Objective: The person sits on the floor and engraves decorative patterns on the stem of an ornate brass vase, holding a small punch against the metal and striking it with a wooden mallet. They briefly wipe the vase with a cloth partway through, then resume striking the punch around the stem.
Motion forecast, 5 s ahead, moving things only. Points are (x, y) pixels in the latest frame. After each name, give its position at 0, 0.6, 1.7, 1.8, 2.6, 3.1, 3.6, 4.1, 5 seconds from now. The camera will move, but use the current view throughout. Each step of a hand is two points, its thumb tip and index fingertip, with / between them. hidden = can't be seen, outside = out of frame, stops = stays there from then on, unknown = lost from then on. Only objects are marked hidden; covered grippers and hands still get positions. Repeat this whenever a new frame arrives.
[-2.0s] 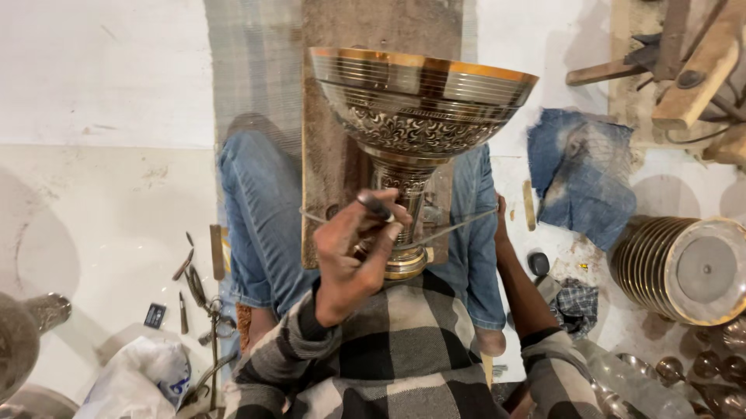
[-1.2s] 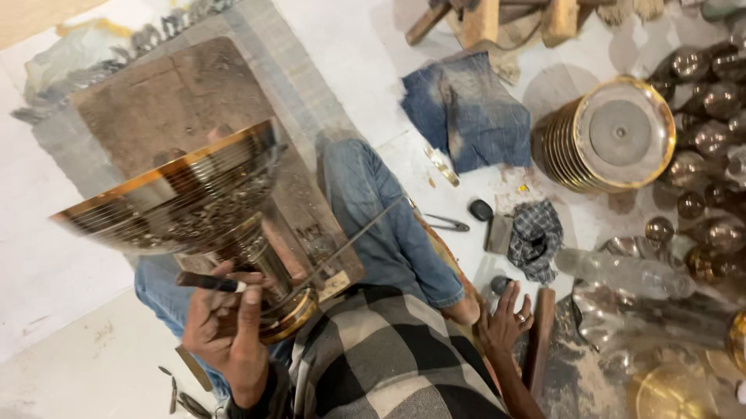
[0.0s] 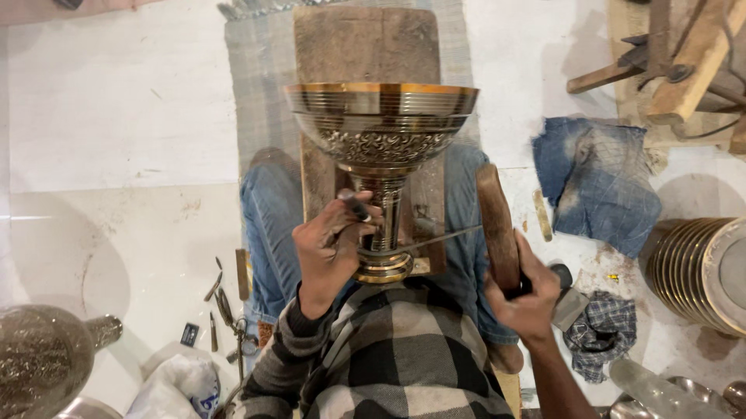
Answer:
wooden mallet stick: (499, 230) (437, 228) (409, 206) (439, 220) (428, 190) (449, 230) (469, 222) (403, 225) (416, 229)
small dark engraving punch: (359, 211) (386, 243) (386, 234) (387, 234) (394, 230) (416, 241) (380, 241) (396, 245) (391, 231)
left hand: (355, 222)/(366, 191) (375, 246)/(394, 220) (384, 239)/(384, 222) (382, 240)/(385, 224) (383, 258)/(388, 225) (392, 261)/(413, 224) (384, 244)/(382, 225) (391, 250)/(396, 245) (394, 239)/(391, 220)
right hand: (493, 274)/(517, 230) (514, 247)/(481, 206) (486, 232)/(443, 190) (479, 226)/(429, 195) (484, 231)/(454, 195) (499, 266)/(495, 221) (495, 261)/(504, 221) (496, 234)/(434, 208) (497, 240)/(453, 204)

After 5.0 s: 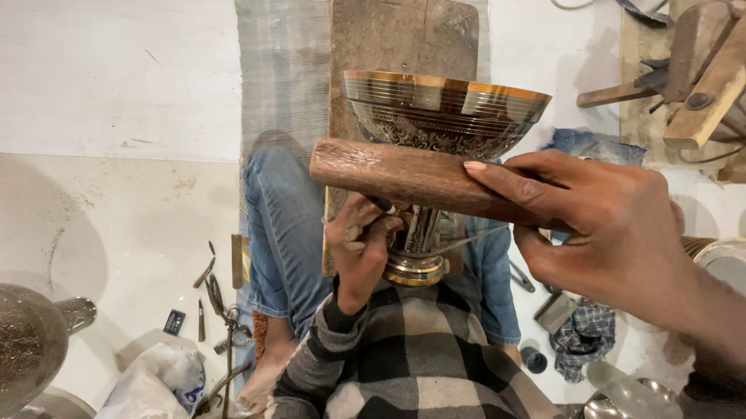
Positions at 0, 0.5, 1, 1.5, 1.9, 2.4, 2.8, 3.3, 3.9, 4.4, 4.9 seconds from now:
wooden mallet stick: (455, 186) (450, 172) (482, 173) (545, 178) (535, 232) (521, 167) (478, 159) (499, 182) (505, 174) (513, 184) (510, 187)
small dark engraving punch: (384, 206) (389, 205) (409, 204) (443, 212) (422, 211) (408, 201) (399, 202) (420, 212) (417, 206) (427, 210) (417, 218)
left hand: (386, 217)/(386, 192) (398, 214)/(389, 189) (402, 211)/(402, 182) (403, 231)/(435, 197) (399, 216)/(430, 196) (407, 210)/(419, 190) (401, 218)/(402, 187) (409, 217)/(423, 193) (409, 216)/(427, 194) (422, 213)/(432, 194) (413, 215)/(412, 188)
right hand: (528, 223)/(478, 170) (529, 210)/(466, 156) (561, 217)/(493, 153) (569, 253)/(572, 185) (565, 274)/(568, 224) (583, 239)/(557, 155) (584, 204)/(493, 131) (598, 228)/(511, 151) (596, 231)/(522, 151) (600, 238)/(550, 162) (587, 230)/(519, 161)

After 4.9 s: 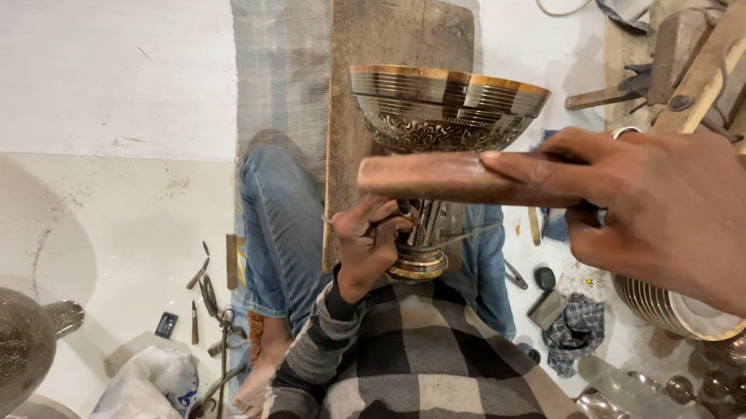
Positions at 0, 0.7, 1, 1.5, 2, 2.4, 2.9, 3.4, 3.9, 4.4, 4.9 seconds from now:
wooden mallet stick: (495, 178) (495, 152) (486, 210) (571, 159) (597, 92) (521, 93) (541, 260) (529, 227) (533, 200) (463, 153) (511, 160)
small dark engraving punch: (404, 211) (419, 202) (430, 223) (347, 208) (338, 181) (374, 201) (439, 196) (453, 204) (439, 192) (401, 190) (436, 187)
left hand: (401, 208)/(400, 180) (405, 212)/(413, 189) (401, 223)/(425, 195) (373, 221)/(350, 193) (362, 192)/(340, 164) (395, 205)/(379, 180) (397, 208)/(438, 174) (401, 196)/(465, 179) (397, 207)/(436, 172) (382, 199)/(395, 171) (400, 205)/(429, 166)
right hand: (570, 218)/(504, 151) (552, 223)/(523, 146) (534, 246)/(522, 199) (507, 185)/(520, 151) (525, 133)/(530, 92) (496, 126)/(480, 113) (471, 250)/(492, 230) (515, 265)/(539, 233) (552, 247)/(561, 209) (553, 216)/(491, 145) (506, 224)/(537, 166)

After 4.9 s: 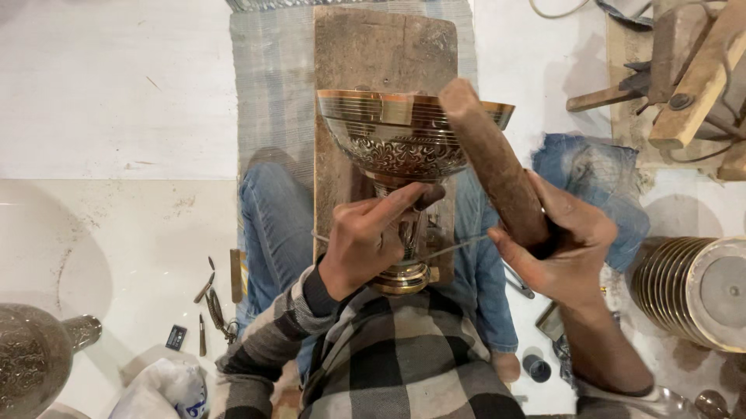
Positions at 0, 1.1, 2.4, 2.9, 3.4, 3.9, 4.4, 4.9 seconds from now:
wooden mallet stick: (499, 169) (526, 308) (497, 173) (471, 179) (552, 181) (527, 259) (517, 297) (552, 330)
small dark engraving punch: (427, 198) (451, 247) (419, 200) (397, 201) (429, 205) (450, 224) (463, 249) (459, 263)
left hand: (393, 216)/(418, 178) (417, 216)/(459, 220) (391, 229)/(410, 186) (391, 211)/(390, 184) (387, 231)/(423, 187) (399, 223)/(447, 206) (412, 223)/(472, 227) (412, 231)/(470, 235)
right hand: (498, 234)/(524, 175) (479, 308)/(501, 300) (557, 236)/(531, 173) (571, 217)/(503, 152) (557, 248)/(576, 182) (532, 291)/(555, 254) (506, 317)/(535, 306) (532, 324)/(561, 315)

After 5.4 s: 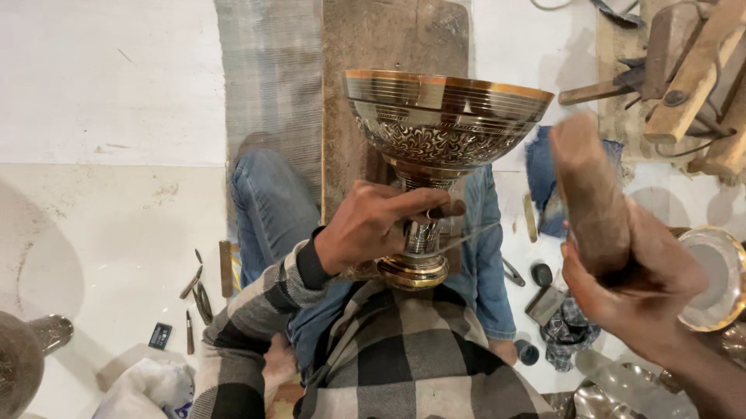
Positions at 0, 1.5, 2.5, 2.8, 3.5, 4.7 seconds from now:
wooden mallet stick: (592, 198) (504, 182) (487, 185) (487, 185) (487, 185) hidden
white plastic bag: (146, 391) (146, 391) (146, 391) (146, 391) outside (125, 342)
left hand: (399, 223)/(444, 193) (318, 286)/(305, 268) (325, 324)/(327, 306) (330, 319)/(334, 303) outside (214, 254)/(203, 245)
right hand: (563, 251)/(573, 212) (488, 187)/(504, 176) (433, 270)/(461, 240) (441, 259)/(466, 236) (431, 281)/(426, 269) (266, 286)/(254, 287)

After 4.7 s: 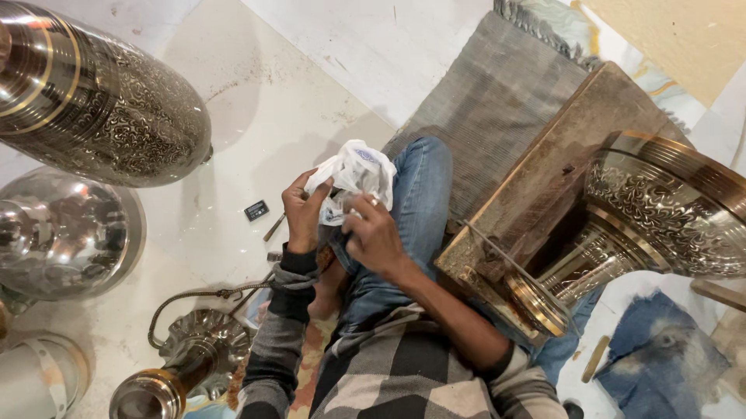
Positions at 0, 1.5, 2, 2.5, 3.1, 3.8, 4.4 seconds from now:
white plastic bag: (353, 180) (334, 195) (330, 190) (347, 191) (347, 190) (355, 181) (369, 176)
left hand: (330, 181)/(325, 169) (334, 210)/(287, 190) (298, 197)/(269, 174) (326, 210)/(299, 174) (314, 231)/(311, 197) (328, 192)/(319, 195) (357, 192)/(349, 190)
right hand: (355, 234)/(348, 228) (329, 257)/(322, 245) (339, 195)/(331, 181) (371, 210)/(373, 203) (343, 210)/(349, 210) (343, 188)/(351, 184) (365, 185)/(369, 176)

